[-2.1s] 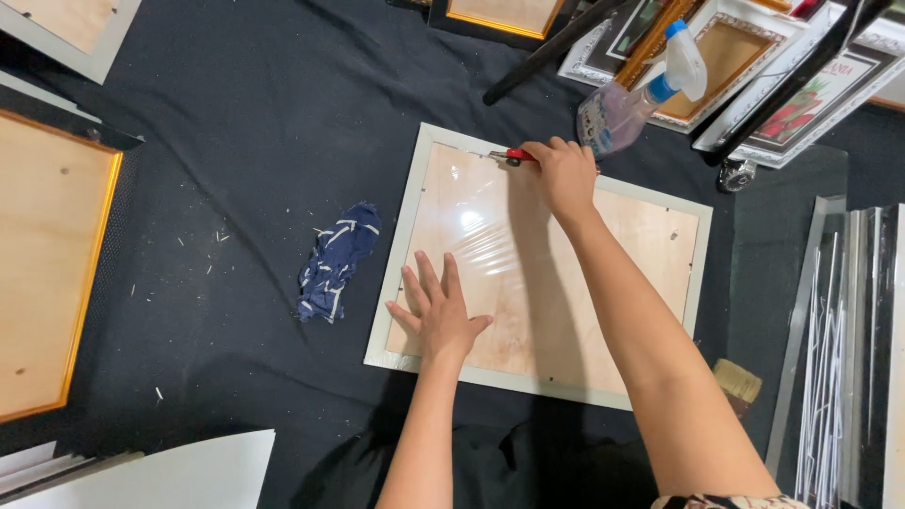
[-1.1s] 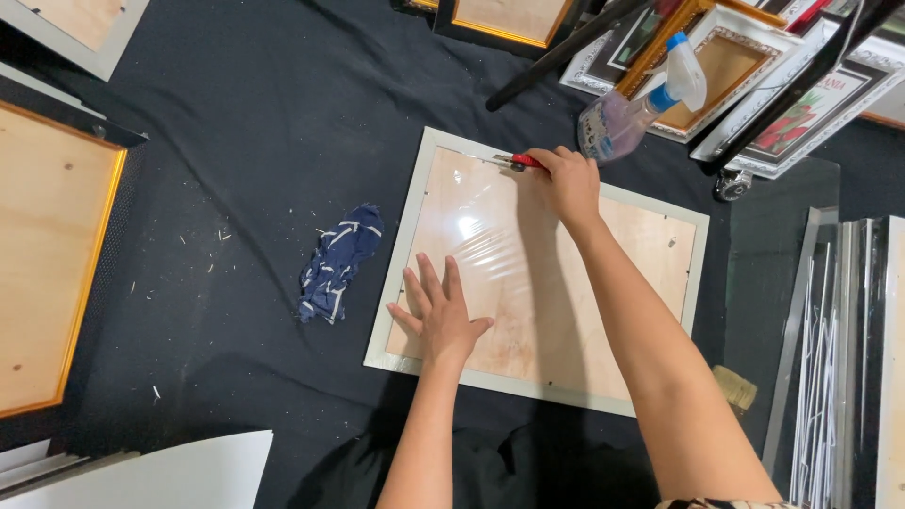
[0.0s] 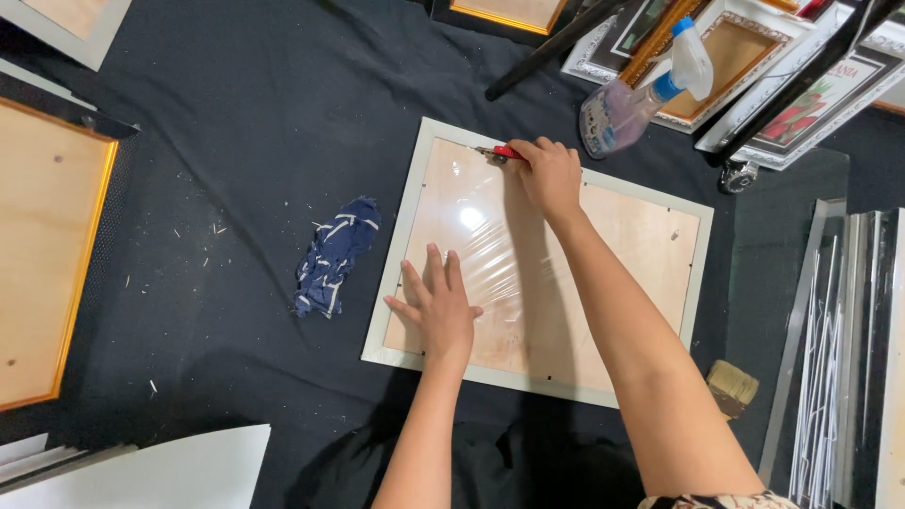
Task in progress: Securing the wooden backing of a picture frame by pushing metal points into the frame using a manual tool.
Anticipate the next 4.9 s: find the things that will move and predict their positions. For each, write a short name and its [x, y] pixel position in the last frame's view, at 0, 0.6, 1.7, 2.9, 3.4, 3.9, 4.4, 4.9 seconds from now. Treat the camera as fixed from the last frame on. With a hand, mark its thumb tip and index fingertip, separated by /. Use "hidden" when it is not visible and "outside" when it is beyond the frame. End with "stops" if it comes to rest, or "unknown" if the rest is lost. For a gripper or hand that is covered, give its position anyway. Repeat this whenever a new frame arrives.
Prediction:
red utility knife: [508, 153] [540, 158] [579, 170] [610, 228] [586, 190] [603, 181] stops
left hand: [477, 314]/[451, 256] [481, 317]/[451, 254] [481, 315]/[451, 254] [525, 233]/[505, 192] [518, 227]/[496, 187] [527, 243]/[515, 204] [548, 288]/[529, 248] [546, 304]/[525, 264]
right hand: [517, 165]/[509, 147] [547, 167]/[542, 152] [585, 180]/[582, 164] [617, 239]/[612, 228] [589, 198]/[587, 181] [611, 192]/[607, 176] [610, 192]/[603, 180] [619, 189]/[610, 181]

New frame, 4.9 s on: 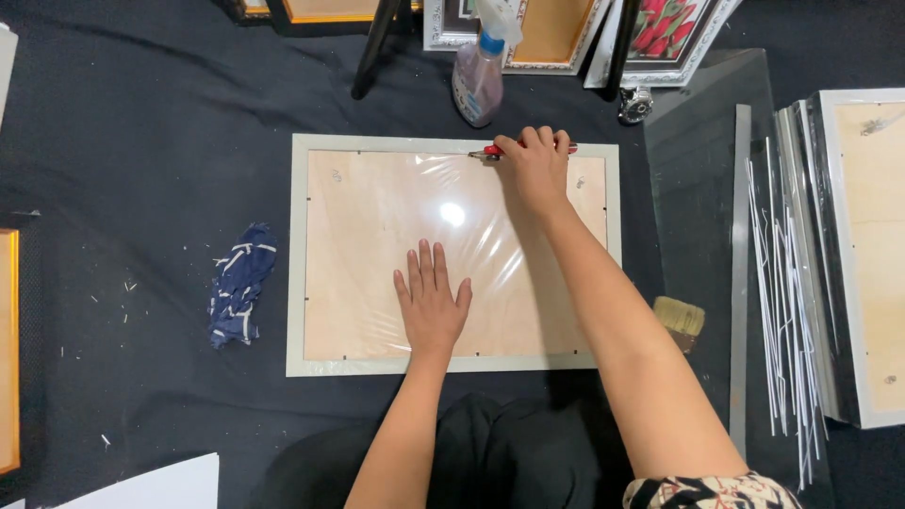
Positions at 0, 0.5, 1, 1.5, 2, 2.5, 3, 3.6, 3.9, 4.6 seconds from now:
red utility knife: [498, 150] [515, 155] [509, 150] [496, 154] [498, 152] [505, 154] [531, 153] [503, 150] [500, 151] [524, 153]
right hand: [509, 152]/[497, 146] [523, 158]/[513, 152] [514, 155]/[506, 145] [500, 158]/[493, 151] [502, 155]/[496, 149] [510, 156]/[503, 150] [538, 154]/[532, 146] [511, 153]/[503, 148] [504, 157]/[499, 147] [531, 156]/[526, 148]

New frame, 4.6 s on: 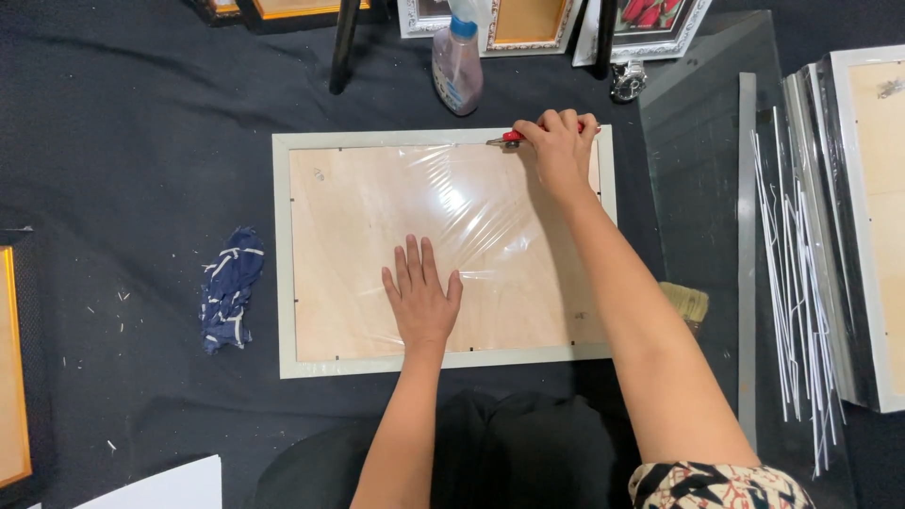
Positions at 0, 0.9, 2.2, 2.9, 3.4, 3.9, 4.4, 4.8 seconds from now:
red utility knife: [516, 136] [540, 134] [549, 134] [580, 132] [591, 129] [588, 134] [594, 133] [587, 135]
right hand: [524, 138]/[517, 131] [551, 131]/[544, 128] [557, 133]/[551, 129] [591, 127]/[584, 122] [602, 123]/[595, 119] [598, 130]/[593, 124] [606, 129]/[598, 125] [596, 130]/[591, 126]

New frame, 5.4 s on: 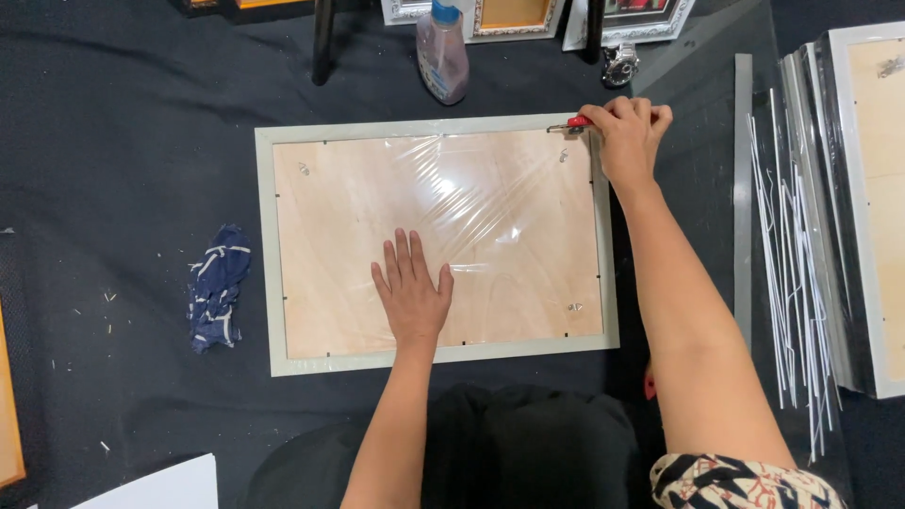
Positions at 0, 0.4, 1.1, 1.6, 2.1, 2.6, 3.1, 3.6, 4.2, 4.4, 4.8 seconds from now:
red utility knife: [580, 122] [583, 120] [618, 117] [587, 120] [589, 121] [584, 119] [584, 120] [608, 121] [624, 115] stops
right hand: [592, 116]/[587, 111] [592, 121]/[587, 112] [625, 115]/[622, 105] [601, 119]/[591, 109] [600, 119]/[593, 111] [600, 118]/[589, 108] [595, 119]/[587, 108] [620, 119]/[612, 112] [631, 115]/[625, 106] [632, 115]/[626, 105] [638, 114]/[631, 101]

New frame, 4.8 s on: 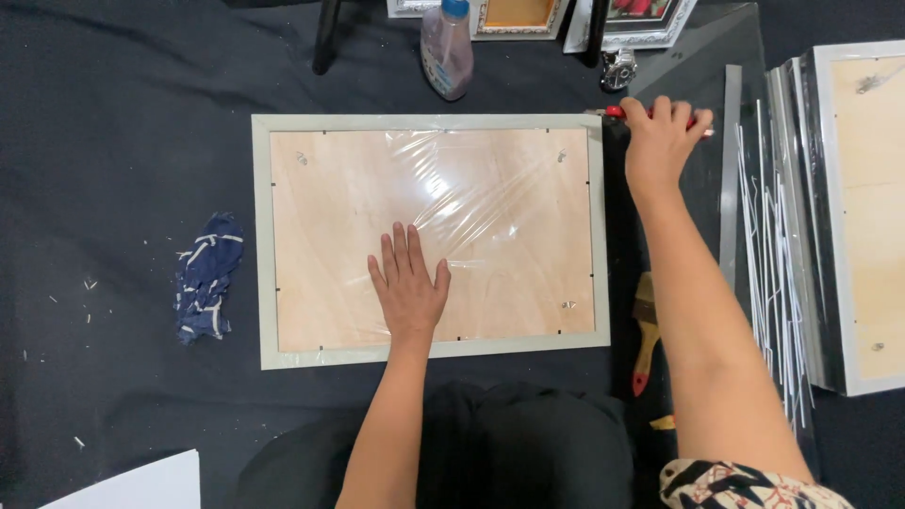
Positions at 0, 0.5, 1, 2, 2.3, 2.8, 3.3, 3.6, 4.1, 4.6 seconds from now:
red utility knife: [625, 113] [618, 187] [623, 196] [527, 299] [525, 271] [514, 256] [507, 318] [514, 338] [495, 309] [407, 317]
clear plastic film: [430, 230] [426, 235] [431, 247] [146, 211] [135, 213] stops
left hand: [442, 262]/[407, 228] [440, 268]/[437, 242] [467, 300]/[457, 268] outside [113, 308]/[4, 284] [282, 314]/[247, 297] [334, 341]/[295, 328] [335, 373]/[299, 356] [342, 378]/[307, 356] [298, 362]/[241, 347]
right hand: [635, 117]/[628, 104] [622, 188]/[625, 176] [628, 192]/[629, 177] [542, 281]/[529, 266] [536, 256]/[527, 241] [524, 236]/[519, 234] [526, 265]/[503, 298] [523, 294]/[508, 319] [511, 286]/[499, 290] [405, 329]/[412, 306]

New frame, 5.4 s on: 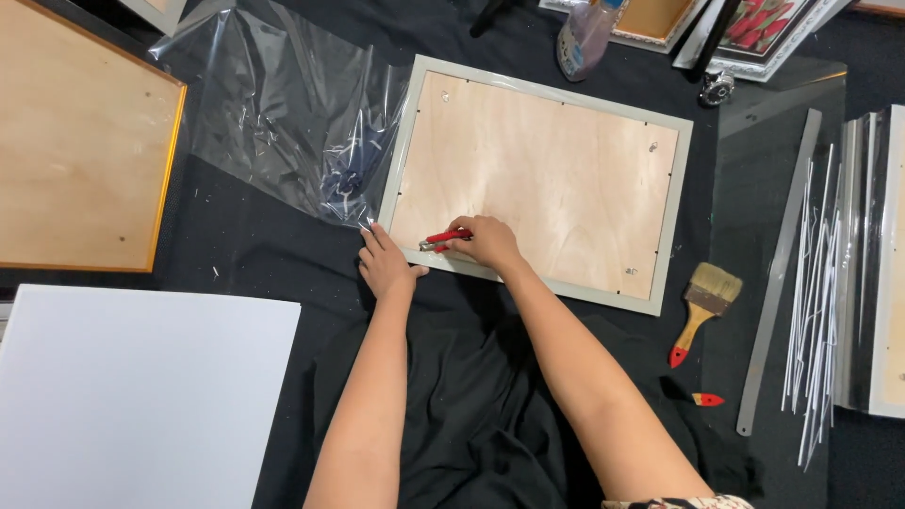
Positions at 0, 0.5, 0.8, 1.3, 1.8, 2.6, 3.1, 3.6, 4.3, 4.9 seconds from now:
red utility knife: [448, 238] [447, 234] [447, 235] [445, 234] [446, 236] [433, 248] [439, 246] [432, 253] [556, 221] [556, 267]
left hand: [426, 269]/[373, 226] [425, 264]/[376, 226] [420, 253]/[375, 226] [419, 254]/[375, 226] [419, 253]/[374, 226] [416, 254]/[374, 225] [417, 253]/[377, 225] [416, 252]/[376, 224] [421, 251]/[387, 213] [511, 285]/[522, 270]
right hand: [449, 244]/[451, 234] [450, 241]/[451, 228] [450, 240]/[451, 229] [450, 241]/[450, 229] [451, 244]/[451, 231] [443, 260]/[436, 239] [451, 259]/[443, 236] [445, 274]/[439, 249] [564, 231]/[564, 216] [556, 273]/[559, 261]

